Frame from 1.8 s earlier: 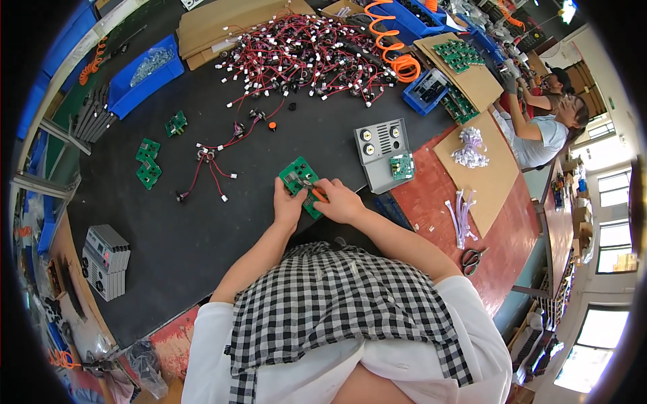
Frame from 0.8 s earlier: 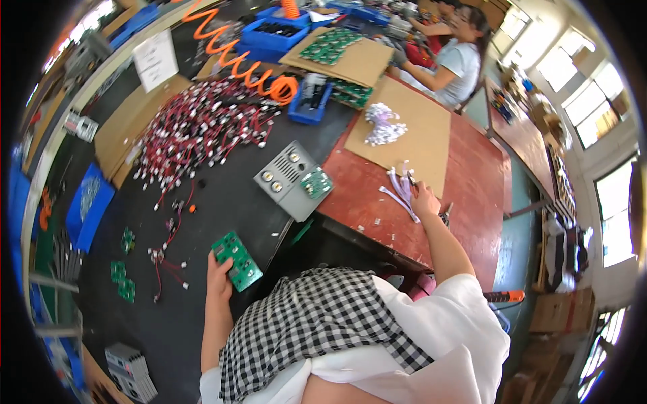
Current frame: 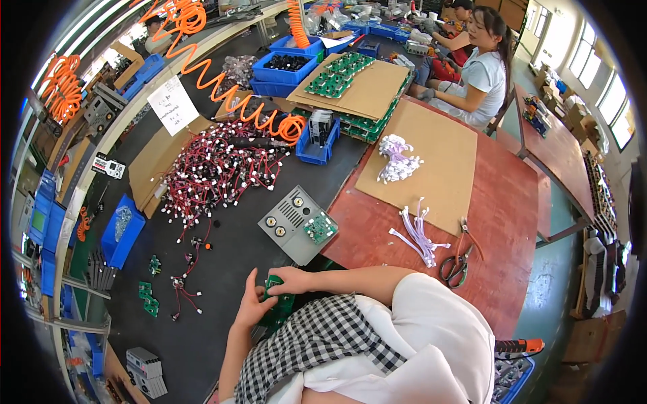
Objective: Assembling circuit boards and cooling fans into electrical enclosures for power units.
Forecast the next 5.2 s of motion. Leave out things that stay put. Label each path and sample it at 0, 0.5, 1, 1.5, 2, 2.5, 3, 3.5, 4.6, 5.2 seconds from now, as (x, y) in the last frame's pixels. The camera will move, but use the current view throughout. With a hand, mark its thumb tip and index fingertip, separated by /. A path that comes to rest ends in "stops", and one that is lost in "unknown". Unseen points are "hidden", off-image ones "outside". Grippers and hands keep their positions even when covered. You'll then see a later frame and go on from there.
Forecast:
green circuit board: (275, 289) (265, 290) (280, 274) (272, 290) (238, 301) (254, 295) (270, 288) (287, 280) hidden hidden
green circuit board: (275, 315) (262, 315) (225, 273) (221, 271) (221, 271) (221, 271) (221, 271) (221, 271) (230, 264) (212, 277)
gray enclosure panel: (142, 371) (142, 371) (142, 371) (136, 374) (135, 369) (204, 302) (235, 258) (265, 278) stops
left hand: (274, 299)/(258, 272) (259, 300)/(256, 301) (222, 258)/(215, 253) (146, 360)/(141, 368) (150, 372)/(145, 378) (229, 325)/(215, 324) (244, 290)/(246, 279) (261, 307)/(276, 294) (159, 374)/(153, 379) (153, 370)/(148, 376)
right hand: (272, 291)/(274, 283) (262, 290)/(266, 282) (280, 262)/(280, 267) (271, 278)/(269, 282) (239, 289)/(239, 291) (235, 291)/(230, 291) (273, 267)/(273, 259) (302, 286)/(292, 283) (225, 262)/(230, 246) (212, 269)/(214, 267)

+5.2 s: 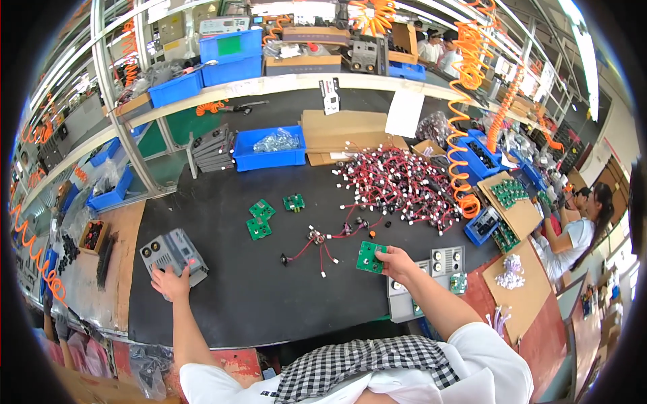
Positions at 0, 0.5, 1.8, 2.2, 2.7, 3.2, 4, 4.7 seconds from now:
green circuit board: (372, 258) hidden (372, 321) (377, 323) stops
green circuit board: (294, 203) (294, 203) (294, 203) (294, 203) (302, 204) (309, 205) (310, 274) (312, 344)
gray enclosure panel: (170, 258) (339, 272) (359, 307) stops
gray enclosure panel: hidden (179, 264) (179, 264) (179, 264) (177, 261) (176, 256) (324, 289) (299, 326)
left hand: (189, 272)/(174, 271) (344, 309)/(327, 301) (325, 324)/(341, 322) (243, 309)/(233, 304) (189, 277)/(176, 278) (190, 276)/(178, 277) (327, 327)/(311, 322) (295, 348)/(302, 339)
right hand: (376, 252)/(374, 251) (363, 283)/(358, 278) (379, 335)/(376, 328) (333, 257)/(332, 249) (297, 206)/(287, 204) (309, 211)/(314, 205) (352, 300)/(347, 294) (327, 353)/(320, 348)

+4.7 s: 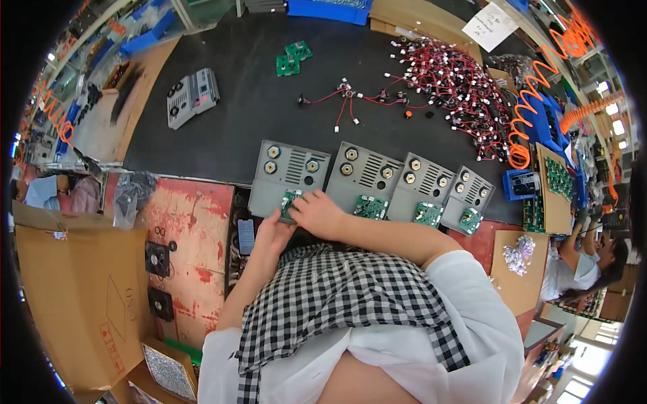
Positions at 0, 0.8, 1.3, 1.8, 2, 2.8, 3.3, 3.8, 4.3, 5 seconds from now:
green circuit board: (291, 204) (365, 209) stops
green circuit board: (288, 66) (288, 66) (290, 68) (296, 196) (296, 196) (237, 187) (241, 199) (237, 185) stops
green circuit board: (298, 50) (298, 50) (298, 50) (298, 50) (298, 50) (298, 50) (298, 50) (298, 50) (313, 55) (226, 96)
gray enclosure panel: (288, 181) (296, 170) stops
gray enclosure panel: (192, 97) (192, 97) (194, 95) (221, 104) (222, 120) (233, 164) (236, 171) (232, 165) stops
gray enclosure panel: hidden hidden hidden (192, 99) (192, 99) (192, 99) (192, 99) (192, 99) (194, 96) (181, 112)
left hand: (275, 205)/(286, 198) (206, 158)/(212, 161) (197, 111)/(188, 112) (228, 139)/(214, 137) (235, 157)/(222, 156) (230, 192)/(231, 188) (231, 202)/(232, 197) (219, 206)/(222, 215) (199, 116)/(188, 112) (192, 140)/(182, 141)
right hand: (304, 221)/(298, 213) (293, 82)/(302, 77) (293, 65)/(300, 67) (247, 109)/(246, 103) (257, 120)/(256, 121) (245, 202)/(245, 198) (246, 205)/(244, 202) (285, 73)/(292, 64) (315, 54)/(323, 56) (199, 102)/(200, 106)

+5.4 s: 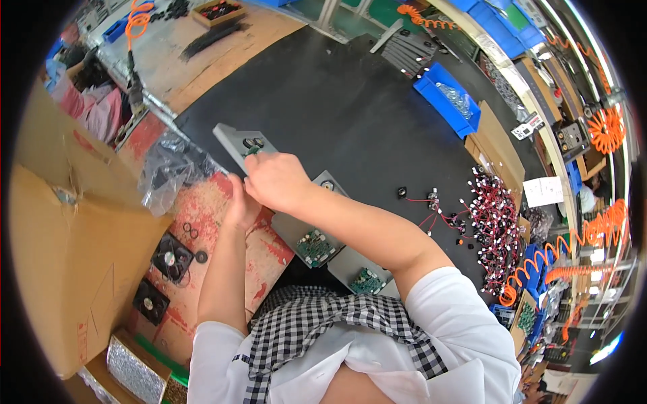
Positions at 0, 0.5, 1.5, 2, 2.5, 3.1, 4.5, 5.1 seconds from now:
green circuit board: (254, 153) (246, 199) (257, 201) stops
gray enclosure panel: (244, 147) (253, 175) (264, 175) stops
handful of small screws: hidden hidden hidden hidden hidden (147, 367) hidden (418, 353)
left hand: (241, 178)/(261, 174) (237, 201)/(234, 194) (174, 367)/(171, 369) (167, 368)/(160, 366) (155, 368)/(152, 367) (143, 370)/(143, 365) (449, 359)/(442, 364) (430, 350)/(432, 351)
right hand: (253, 182)/(256, 172) (253, 223)/(253, 211) (343, 329)/(340, 325) (359, 350)/(358, 345) (362, 346)/(361, 342) (363, 349)/(361, 346) outside outside

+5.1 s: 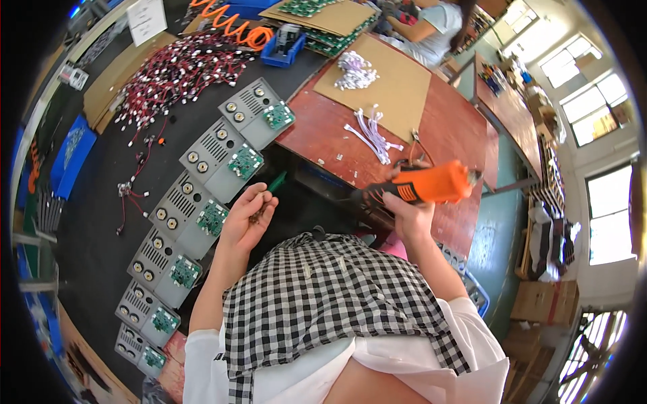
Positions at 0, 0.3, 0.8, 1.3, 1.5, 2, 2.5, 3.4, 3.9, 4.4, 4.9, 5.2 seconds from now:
orange electric screwdriver: (420, 188) (392, 122) (414, 82) (398, 67) (378, 62) (364, 60) (352, 59) (340, 61) (331, 58) (351, 60) stops
handful of small screws: (257, 214) (265, 197) (294, 177) (305, 154) (293, 156) hidden hidden hidden hidden (292, 149) (286, 143) (287, 144)
left hand: (255, 194)/(261, 188) (259, 176)/(266, 178) (285, 153)/(294, 158) (297, 133)/(310, 141) (284, 136)/(298, 140) (285, 127)/(287, 130) (285, 127)/(278, 130) (285, 126)/(280, 128) (287, 125)/(279, 127) (290, 137)/(297, 135) (281, 129)/(287, 131) (280, 129)/(290, 132)
right hand: (390, 196)/(411, 167) (391, 129)/(392, 85) (405, 96)/(404, 61) (393, 79)/(386, 55) (372, 64)/(376, 46) unknown

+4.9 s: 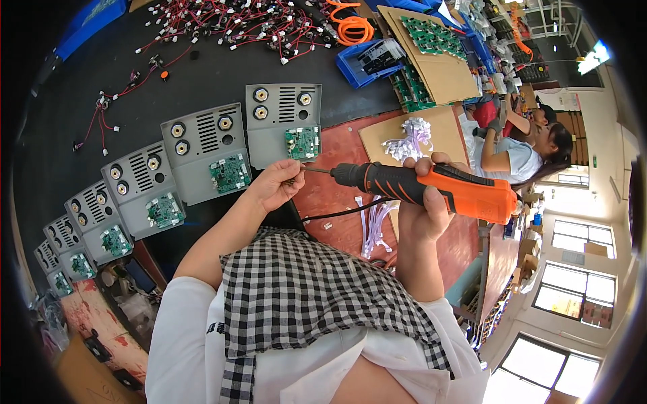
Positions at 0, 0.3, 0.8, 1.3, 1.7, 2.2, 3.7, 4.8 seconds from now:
orange electric screwdriver: (430, 188) (427, 191) (421, 196) (408, 176) (384, 148) (370, 145) (362, 210) (326, 187)
left hand: (295, 161)/(300, 168) (295, 159)/(301, 171) (294, 156)/(302, 171) (285, 155)/(305, 168) (285, 153)/(292, 159) (285, 153)/(292, 162) (247, 195)/(258, 199) (234, 172)/(243, 176)
right hand: (429, 192)/(458, 163) (425, 196)/(453, 169) (406, 205)/(444, 175) (386, 175)/(423, 148) (357, 145)/(384, 117) (330, 146)/(359, 119) (353, 224)/(378, 173) (287, 191)/(304, 158)

